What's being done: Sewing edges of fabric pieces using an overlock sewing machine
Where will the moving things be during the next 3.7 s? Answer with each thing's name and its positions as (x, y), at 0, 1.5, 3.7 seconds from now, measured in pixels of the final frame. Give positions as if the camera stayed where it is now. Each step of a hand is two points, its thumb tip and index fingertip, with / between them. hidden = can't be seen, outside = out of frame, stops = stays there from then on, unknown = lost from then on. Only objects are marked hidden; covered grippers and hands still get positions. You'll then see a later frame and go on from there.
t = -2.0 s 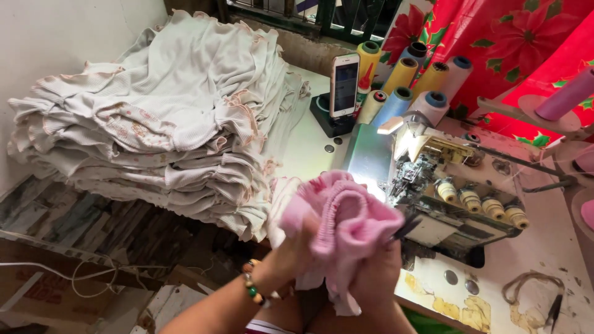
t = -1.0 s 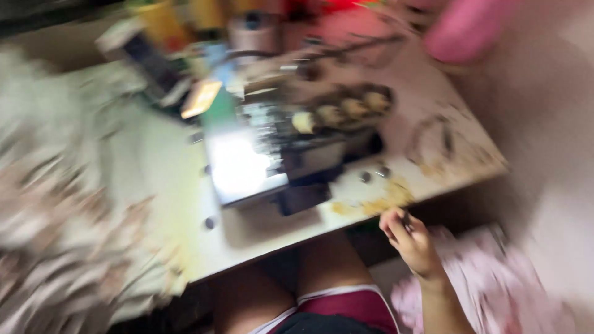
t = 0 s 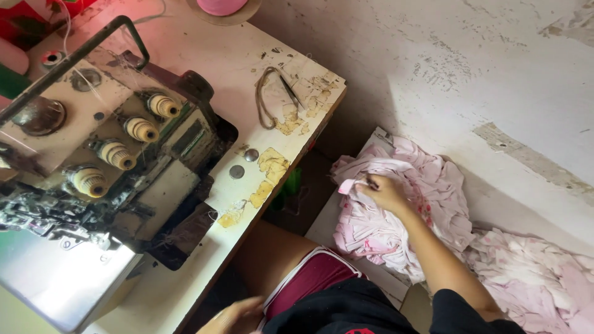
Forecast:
bundle of pink ribbed fabric with floral marks: (371, 218) (334, 239) (241, 300)
black thread snips: (371, 184) (414, 223) hidden
left hand: (265, 329)/(264, 301) (346, 266)/(340, 259) outside
right hand: (359, 188)/(362, 188) (396, 232)/(404, 241) (342, 234)/(349, 218)

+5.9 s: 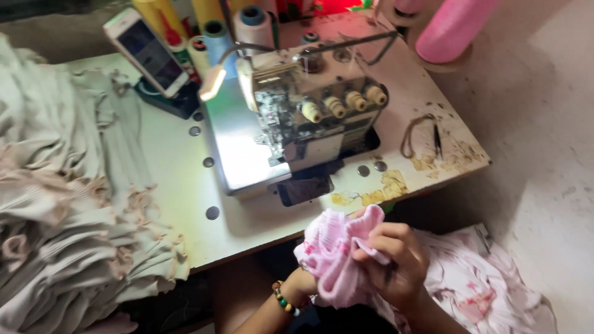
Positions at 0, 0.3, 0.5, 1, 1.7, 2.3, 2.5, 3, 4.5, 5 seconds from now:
bundle of pink ribbed fabric with floral marks: (339, 258) (313, 265) (300, 226) (211, 175) (209, 198) (194, 198) (189, 201) (186, 202) (197, 189) (205, 194)
black thread snips: (389, 271) (360, 236) (346, 191) hidden hidden (304, 272) (275, 276) (298, 234) (328, 176) (310, 179)
right hand: (356, 251)/(365, 246) (326, 219)/(341, 215) (306, 182)/(311, 164) (286, 270)/(263, 267) (278, 235)/(263, 260) (280, 297)/(275, 290) (250, 295)/(251, 274) (275, 242)/(285, 252) (301, 180)/(300, 178) (282, 185)/(291, 183)

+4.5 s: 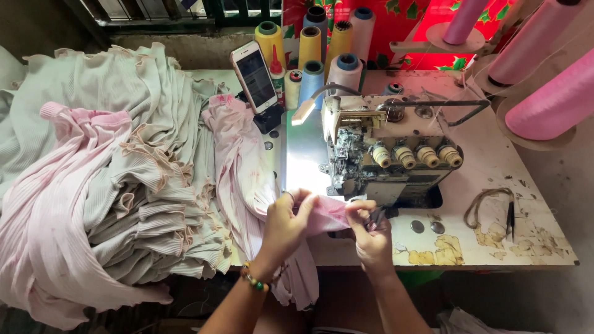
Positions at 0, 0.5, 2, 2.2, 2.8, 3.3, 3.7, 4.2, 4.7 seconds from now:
bundle of pink ribbed fabric with floral marks: (255, 195) (259, 201) (264, 202) (267, 203) (268, 201) stops
black thread snips: (375, 218) (357, 216) (346, 217) stops
left hand: (316, 199)/(319, 207) (325, 155)/(321, 160) (268, 115)/(231, 89) (266, 103)/(233, 81) (264, 102)/(240, 88) (265, 108)/(236, 84) (263, 102)/(243, 90) (265, 109)/(238, 85) (263, 81)/(231, 47)
right hand: (347, 215)/(348, 212) (329, 214)/(337, 215) (331, 212)/(334, 201) stops

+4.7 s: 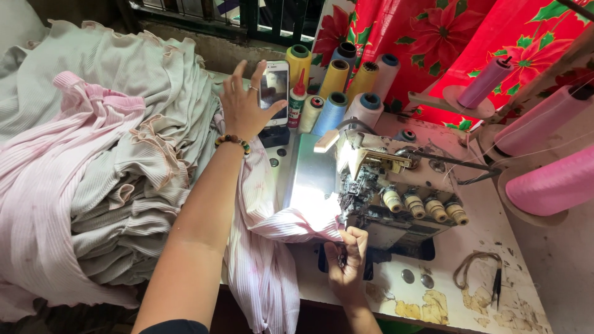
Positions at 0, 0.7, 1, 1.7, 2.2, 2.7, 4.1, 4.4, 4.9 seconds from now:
bundle of pink ribbed fabric with floral marks: (267, 218) (264, 219) (266, 221) (266, 218) (263, 222) (250, 199) stops
black thread snips: (343, 256) (343, 254) (344, 255) (343, 255) (342, 275) (340, 273) (348, 269) (349, 266) (346, 259)
left hand: (286, 103)/(264, 64) (273, 131)/(250, 98) (268, 128)/(255, 99) (270, 117)/(257, 114) (310, 174)/(305, 177) (326, 202)/(319, 201) (339, 248)/(333, 247) (337, 264)/(331, 261) (333, 217)/(324, 223)
right hand: (330, 246)/(333, 235) (330, 246)/(334, 234) (330, 246)/(334, 233) (330, 245)/(333, 235) (330, 255)/(332, 253) (331, 254)/(334, 255) (336, 253)/(336, 252) (340, 251)/(336, 248) (335, 244)/(340, 230)

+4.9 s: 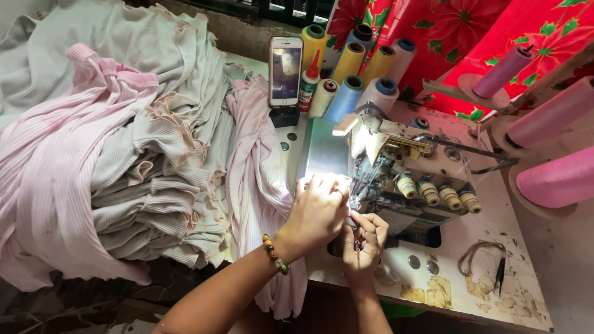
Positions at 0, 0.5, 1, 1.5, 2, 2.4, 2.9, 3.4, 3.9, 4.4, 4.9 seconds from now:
black thread snips: (358, 243) (367, 248) (350, 196) (348, 193) (353, 241) (356, 232) (359, 234) (363, 234) (364, 236) stops
left hand: (349, 201)/(338, 207) (339, 185)/(331, 167) (324, 187)/(318, 177) (321, 189)/(315, 173) (264, 100)/(250, 79) (258, 61)/(271, 65) (272, 80)/(269, 86) (273, 75)/(271, 82) (280, 82)/(278, 86) (279, 84)/(281, 85) (266, 63)/(265, 59)
right hand: (348, 229)/(353, 215) (362, 236)/(355, 251) (350, 204)/(361, 204) (350, 202)/(358, 203) (346, 240)/(358, 235) (351, 235)/(363, 227) (353, 236)/(366, 230) (356, 235)/(368, 230) (357, 235)/(368, 231) (358, 235)/(370, 231) (361, 233)/(374, 226)

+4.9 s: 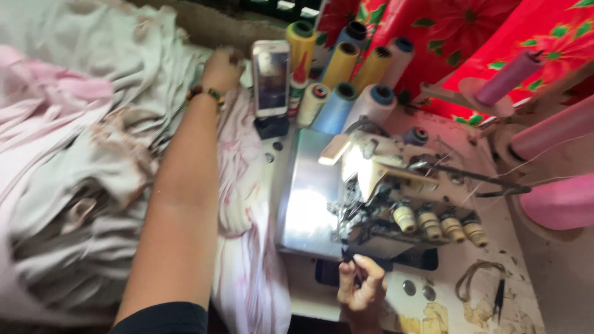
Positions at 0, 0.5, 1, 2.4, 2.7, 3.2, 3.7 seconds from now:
bundle of pink ribbed fabric with floral marks: (243, 209) (243, 209) (248, 224) (248, 225) (243, 219) (244, 205) (244, 201)
black thread snips: (354, 267) (379, 293) outside outside outside (366, 304) (356, 294)
left hand: (243, 67)/(243, 62) (270, 232)/(265, 221) (227, 319)/(221, 323) outside (323, 299)/(331, 301) (345, 231)/(335, 223) (345, 205)/(337, 199)
right hand: (346, 266)/(361, 258) (373, 290)/(381, 287) outside outside/(348, 308) (347, 333)/(342, 319) (335, 292)/(342, 285) (336, 278)/(342, 274)

